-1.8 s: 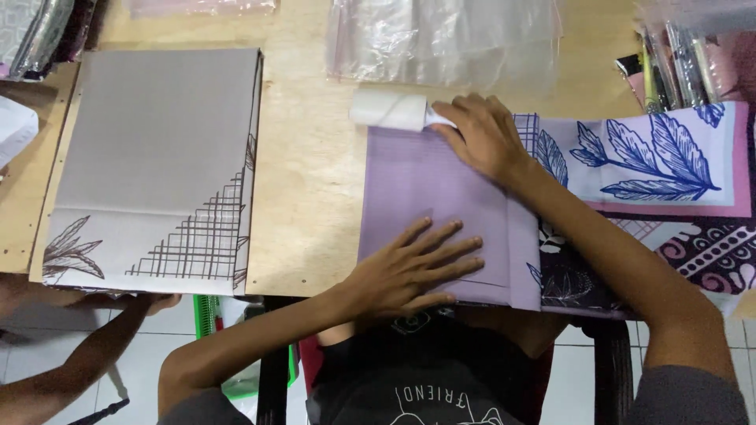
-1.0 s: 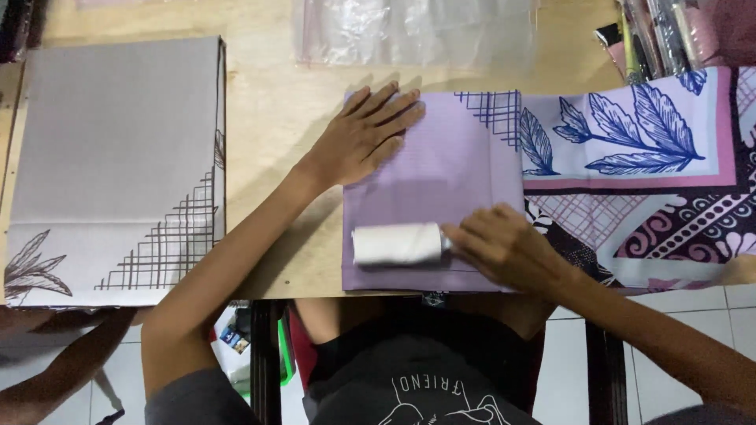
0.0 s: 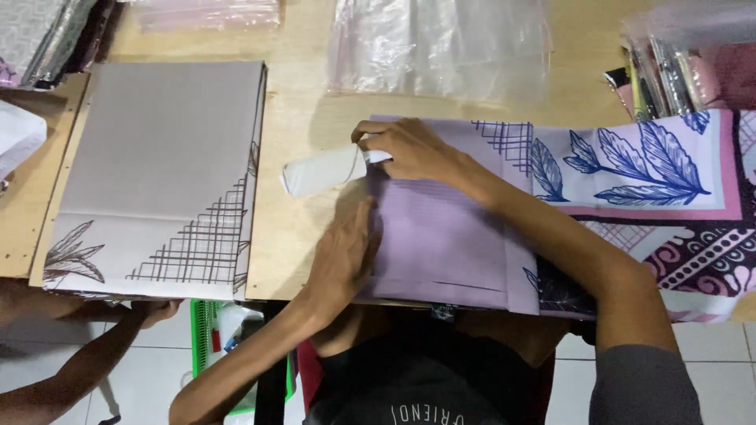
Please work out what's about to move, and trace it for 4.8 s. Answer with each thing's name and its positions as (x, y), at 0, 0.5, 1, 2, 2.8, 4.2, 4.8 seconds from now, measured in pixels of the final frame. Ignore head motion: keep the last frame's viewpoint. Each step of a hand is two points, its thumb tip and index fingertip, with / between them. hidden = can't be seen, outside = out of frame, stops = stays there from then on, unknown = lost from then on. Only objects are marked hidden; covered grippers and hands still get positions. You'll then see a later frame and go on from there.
white lint roller: (331, 169) (307, 173) (244, 173) (422, 113) (443, 108) (434, 124) (394, 117)
lilac patterned scarf: (576, 217) (551, 211) (492, 211) (505, 214) stops
left hand: (363, 262)/(367, 195) (344, 250)/(349, 220) (301, 240)/(292, 216) (453, 321)/(480, 267) (444, 233)/(467, 211) (462, 309)/(505, 272) (461, 292)/(501, 255)
right hand: (379, 162)/(370, 157) (349, 161)/(339, 147) (298, 156)/(285, 146) (456, 127)/(455, 110) (479, 132)/(474, 118) (468, 132)/(469, 116) (441, 160)/(447, 137)

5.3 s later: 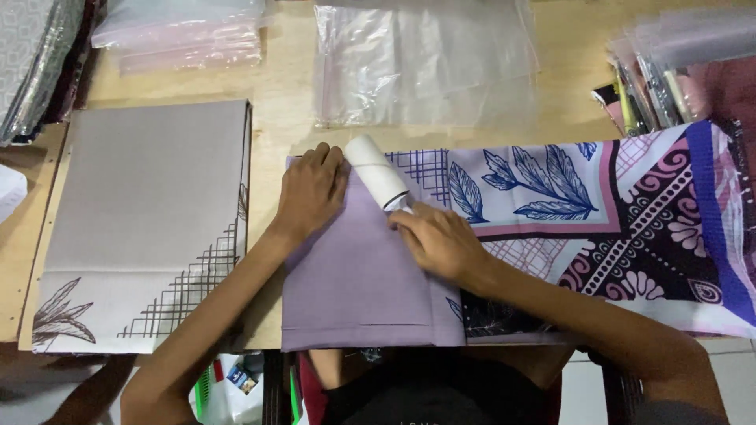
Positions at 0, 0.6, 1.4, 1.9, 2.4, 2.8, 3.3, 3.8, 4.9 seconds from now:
white lint roller: (380, 177) (503, 129) (448, 345) (443, 248) (416, 166) (407, 115) (290, 194) (283, 132) (467, 194)
left hand: (343, 164)/(337, 171) (365, 169)/(365, 165) (445, 189)/(469, 161) (466, 366)/(499, 319) (465, 355)/(500, 327) (431, 372)/(463, 320) (362, 332)/(378, 285) (295, 237)/(319, 225) (421, 308)/(428, 271)
right hand: (404, 230)/(392, 226) (527, 183)/(534, 161) (499, 347)/(492, 330) (493, 262)/(483, 240) (453, 176)/(454, 159) (438, 156)/(439, 135) (331, 196)/(328, 186) (334, 160)/(327, 146) (490, 231)/(492, 220)

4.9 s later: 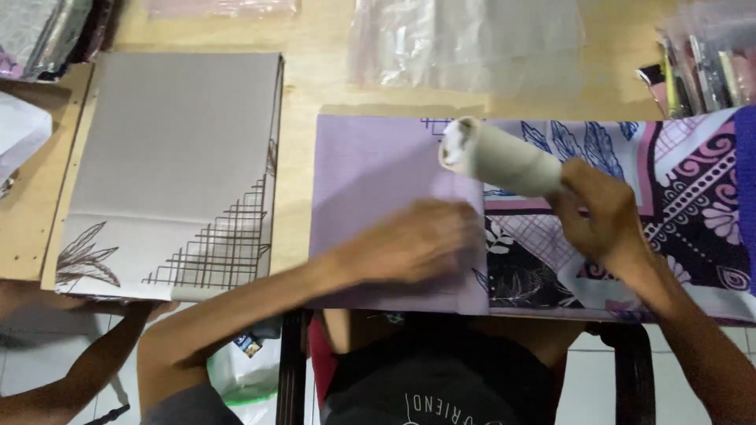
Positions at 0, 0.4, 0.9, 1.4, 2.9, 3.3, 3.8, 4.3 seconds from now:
white lint roller: (508, 161) (460, 143) (468, 137) (543, 136) (469, 314) (489, 205) (471, 92) (335, 149)
left hand: (459, 268)/(468, 232) (488, 320)/(527, 285) (490, 319)/(529, 285) (486, 318)/(528, 282) (475, 183)/(499, 153) (489, 357)/(526, 312) (491, 343)/(532, 298) (471, 314)/(505, 277)
right hand: (529, 199)/(532, 188) (500, 150)/(502, 142) (509, 153)/(509, 145) (583, 164)/(581, 156) (528, 319)/(512, 297) (536, 227)/(529, 201) (505, 116)/(507, 100) (378, 150)/(369, 136)

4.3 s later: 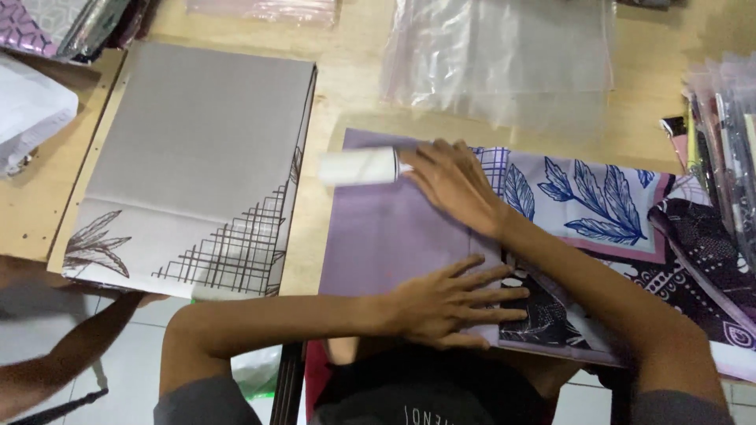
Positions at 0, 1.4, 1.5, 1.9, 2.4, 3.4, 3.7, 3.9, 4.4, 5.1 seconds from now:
white lint roller: (365, 166) (457, 294) (514, 239) (496, 153) (432, 125) (255, 132) (229, 124) (305, 129) (498, 182) (636, 151)
lilac patterned scarf: (546, 251) (546, 251) (546, 251) (546, 251) (546, 251) (513, 246) (508, 244) (514, 250) stops
left hand: (487, 348)/(524, 315) (434, 238)/(462, 202) (467, 314)/(503, 272) (489, 375)/(532, 326) (443, 328)/(447, 289) (305, 252)/(293, 261) (293, 253)/(277, 252) (391, 302)/(388, 238) (483, 366)/(511, 315) (495, 386)/(522, 329)
right hand: (407, 173)/(399, 157) (520, 312)/(517, 303) (553, 267)/(554, 255) (534, 172)/(529, 158) (462, 154)/(468, 125) (319, 134)/(322, 134) (305, 127)/(299, 115) (369, 150)/(368, 134) (536, 216)/(540, 193) (666, 228)/(652, 213)

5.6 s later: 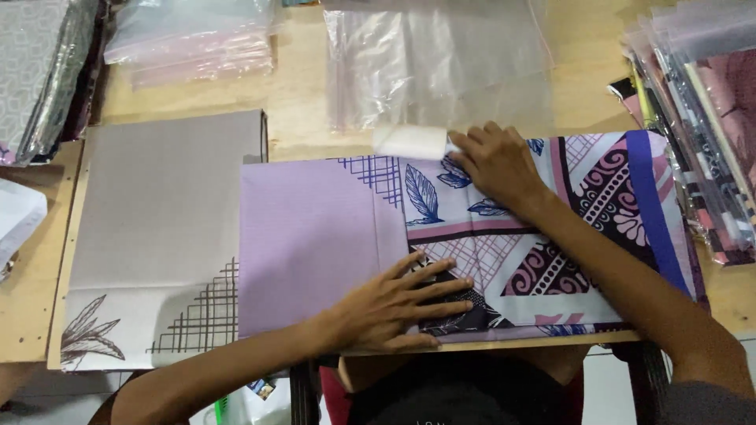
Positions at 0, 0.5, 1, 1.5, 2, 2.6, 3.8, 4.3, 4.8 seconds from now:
white lint roller: (417, 143) (407, 232) (423, 369) (442, 184) (479, 167) (427, 239) (632, 282) (483, 303) (707, 303)
left hand: (440, 349)/(471, 308) (398, 183)/(418, 151) (403, 187)/(419, 148) (387, 194)/(382, 148) (388, 192)/(381, 146) (403, 246)/(396, 169) (412, 303)/(416, 201) stops
right hand: (450, 154)/(453, 139) (455, 231)/(462, 224) (476, 355)/(462, 329) (464, 250)/(446, 247) (489, 229)/(476, 219) (446, 302)/(434, 284) (612, 345)/(603, 327) (490, 376)/(479, 358) (672, 362)/(661, 349)

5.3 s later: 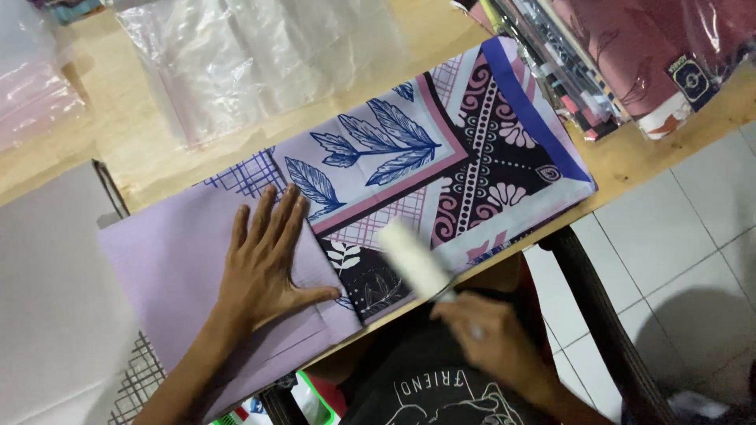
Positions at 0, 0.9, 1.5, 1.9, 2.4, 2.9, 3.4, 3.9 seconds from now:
white lint roller: (416, 262) (408, 177) (384, 96) (534, 65) (514, 69) (629, 81) (432, 148) (413, 96)
left hand: (340, 296)/(306, 197) (288, 236)/(241, 165) (290, 236)/(247, 168) (290, 233)/(247, 168) (283, 237)/(242, 167) (282, 237)/(240, 166) (279, 236)/(234, 163) (289, 235)/(245, 167)
right hand: (449, 320)/(435, 311) (437, 251)/(423, 236) (387, 176)/(392, 162) (516, 155)/(514, 139) (465, 155)/(491, 145) (577, 158)/(591, 158) (460, 218)/(438, 207) (431, 152)/(421, 152)

